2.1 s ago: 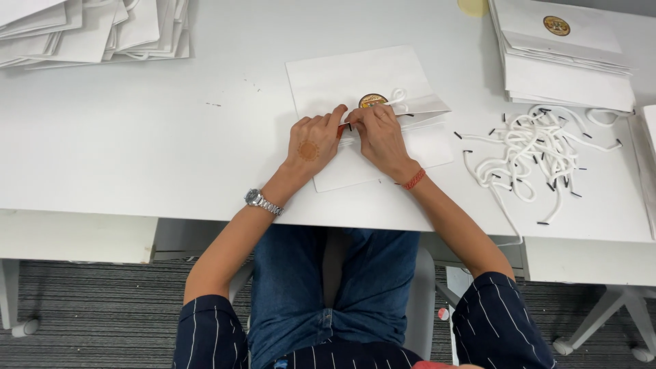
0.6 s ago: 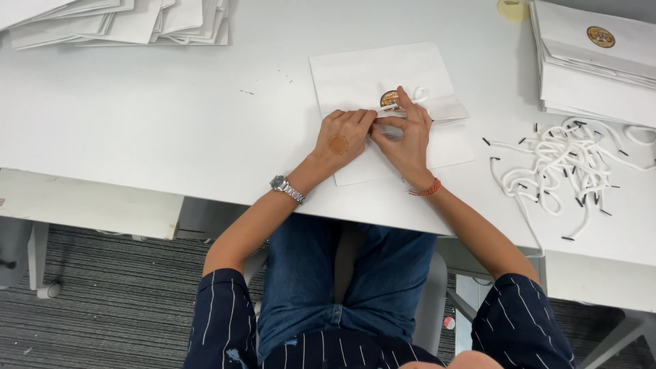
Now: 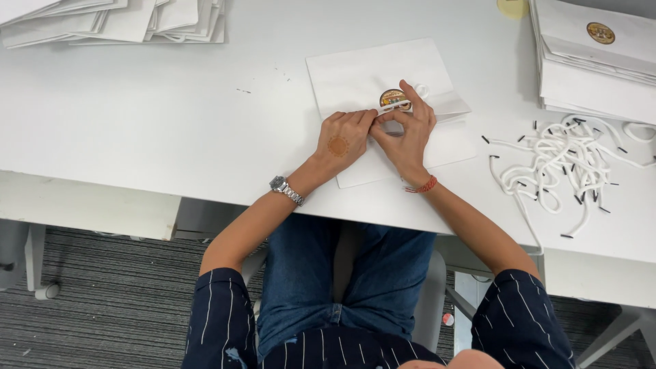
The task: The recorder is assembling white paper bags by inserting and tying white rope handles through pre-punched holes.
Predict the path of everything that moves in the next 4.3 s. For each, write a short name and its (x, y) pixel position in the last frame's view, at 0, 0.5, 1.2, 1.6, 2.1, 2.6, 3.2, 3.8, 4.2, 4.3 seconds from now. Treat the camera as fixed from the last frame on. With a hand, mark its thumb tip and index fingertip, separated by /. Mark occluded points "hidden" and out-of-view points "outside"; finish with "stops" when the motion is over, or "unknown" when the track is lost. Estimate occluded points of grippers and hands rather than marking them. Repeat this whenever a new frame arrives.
white rope handle with black tips: (397, 105) (398, 104) (393, 96) (396, 100) (387, 94) (394, 98) stops
left hand: (368, 125)/(374, 116) (366, 125)/(375, 112) (354, 129)/(373, 100) (357, 131)/(376, 109) (357, 132)/(372, 89) (361, 136)/(380, 115) (360, 134)/(370, 122) (363, 132)/(372, 117) (377, 134)/(372, 114) (378, 135)/(372, 113)
right hand: (374, 128)/(380, 125) (373, 129)/(376, 123) (370, 132)/(373, 129) (368, 134)/(372, 130) (368, 134)/(373, 131) (379, 127)/(375, 128) (453, 336)/(403, 340) (437, 335)/(413, 368) outside/(417, 339) outside/(420, 318)

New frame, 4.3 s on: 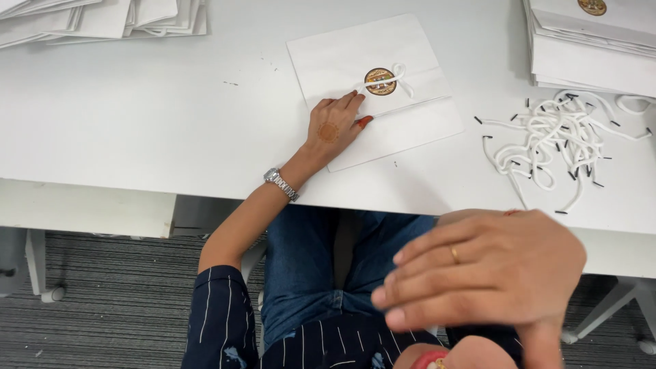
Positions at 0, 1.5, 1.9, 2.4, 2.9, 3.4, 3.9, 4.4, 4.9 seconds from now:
white paper bag with round logo: (374, 90) (353, 78) (352, 80) (358, 78) (352, 82) (346, 87) (346, 87) (348, 91) (346, 94)
white rope handle with black tips: (384, 81) (357, 64) (356, 66) (360, 64) (356, 69) (350, 76) stops
white rope handle with black tips: (516, 126) (456, 117) (453, 122) (450, 127) (447, 131) (431, 134) stops
left hand: (368, 119)/(361, 97) (365, 120)/(369, 100) (365, 121)/(370, 87) (372, 98)/(382, 74) (372, 92)/(381, 79) (370, 93)/(380, 80) (373, 92)/(380, 82) (380, 98)/(380, 88) (371, 96)/(380, 90)
right hand: outside/(409, 314) (398, 110)/(400, 105) (398, 98)/(400, 93) (398, 98)/(399, 93) (395, 92)/(396, 88) (382, 94)/(385, 91) (381, 95)/(384, 88) (389, 94)/(392, 84) (385, 103)/(386, 95)

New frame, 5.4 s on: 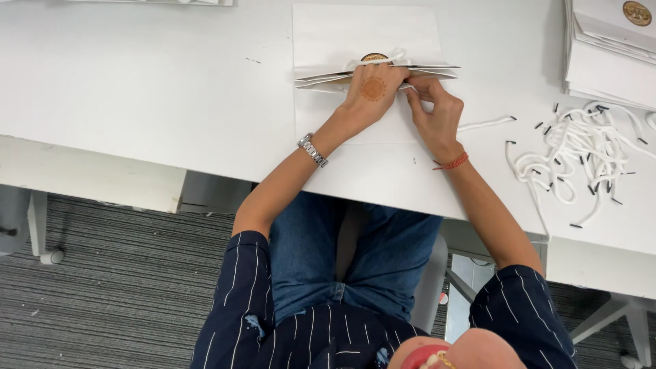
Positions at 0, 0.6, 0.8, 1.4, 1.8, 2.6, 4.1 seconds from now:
white paper bag with round logo: (369, 74) (370, 73) (369, 72) (371, 69) (378, 68) (373, 35) (372, 66)
white rope handle with black tips: (459, 128) (461, 129) (460, 127) (460, 124) (454, 75) (476, 37) (435, 70)
left hand: (394, 81)/(402, 78) (392, 86)/(398, 76) (392, 85)/(397, 75) (405, 92)/(397, 87) (395, 87)/(399, 82) (346, 49)/(353, 39) (361, 98)/(363, 101)
right hand: (409, 87)/(413, 79) (410, 88)/(416, 82) (410, 89)/(415, 81) (411, 98)/(413, 94) (466, 62)/(466, 63) (547, 59)/(554, 42) (426, 80)/(451, 41)

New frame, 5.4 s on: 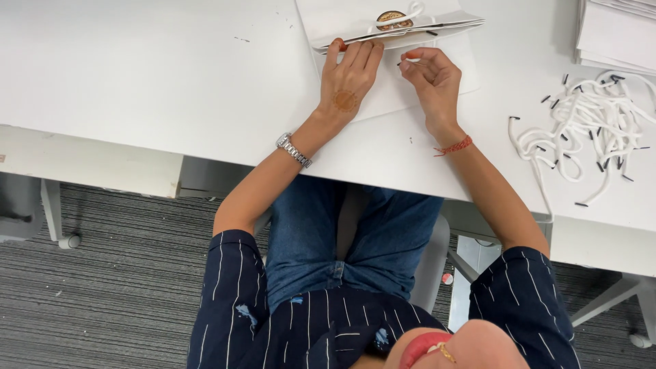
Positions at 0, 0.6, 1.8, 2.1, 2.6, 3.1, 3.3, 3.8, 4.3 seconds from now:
white paper bag with round logo: (387, 39) (400, 57) (404, 60) (404, 61) (406, 59) (405, 61) (406, 63) (411, 57) (411, 59)
white rope handle with black tips: (396, 19) (410, 38) (415, 40) (415, 40) (417, 38) (417, 41) (417, 42) (424, 40) (423, 45)
white rope handle with black tips: (420, 49) (443, 66) (446, 71) (446, 71) (446, 70) (446, 63) (404, 78) stops
left hand: (364, 58)/(374, 43) (376, 65)/(382, 49) (377, 70)/(388, 56) (376, 70)/(388, 59) (380, 78)/(391, 58) (386, 80)/(393, 69) (387, 79)/(394, 69) (384, 74)/(392, 52) (381, 72)/(389, 63)
right hand: (405, 66)/(407, 58) (391, 72)/(401, 65) (384, 76)/(396, 79) (390, 74)/(401, 80) (385, 71)/(399, 58) (394, 70)/(402, 65) (398, 69)/(404, 63) (397, 69)/(403, 66) (396, 72)/(404, 73)

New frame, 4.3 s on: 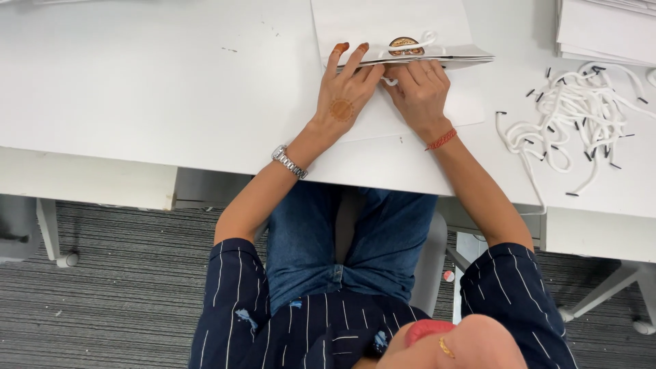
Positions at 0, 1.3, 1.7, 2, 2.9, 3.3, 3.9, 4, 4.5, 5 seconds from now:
white paper bag with round logo: (398, 62) (392, 64) (392, 64) (391, 63) (393, 54) (390, 55) (394, 62) (397, 62) (389, 77) (389, 77)
white rope handle with black tips: (409, 47) (403, 50) (403, 48) (400, 47) (404, 40) (401, 45) (456, 97) (468, 72) (435, 19) (396, 68)
white rope handle with black tips: (392, 82) (374, 85) (378, 88) (379, 94) (439, 64) (412, 96) (453, 96) (464, 74) (448, 35) (378, 150)
left hand: (369, 76)/(376, 67) (359, 80)/(363, 79) (354, 83)/(354, 85) (350, 80)/(356, 75) (370, 70)/(353, 70) (389, 105)/(363, 56) (389, 116)/(361, 61) (391, 116)/(363, 60) (364, 69)/(351, 75) (356, 69)/(317, 45)
right hand: (384, 75)/(392, 75) (380, 78)/(378, 75) (382, 79)/(379, 75) (383, 81)/(379, 76) (471, 24)/(470, 31) (409, 59)/(422, 51) (460, 133)/(453, 97) (469, 96)/(472, 63) (478, 8)/(467, 17) (421, 78)/(453, 68)

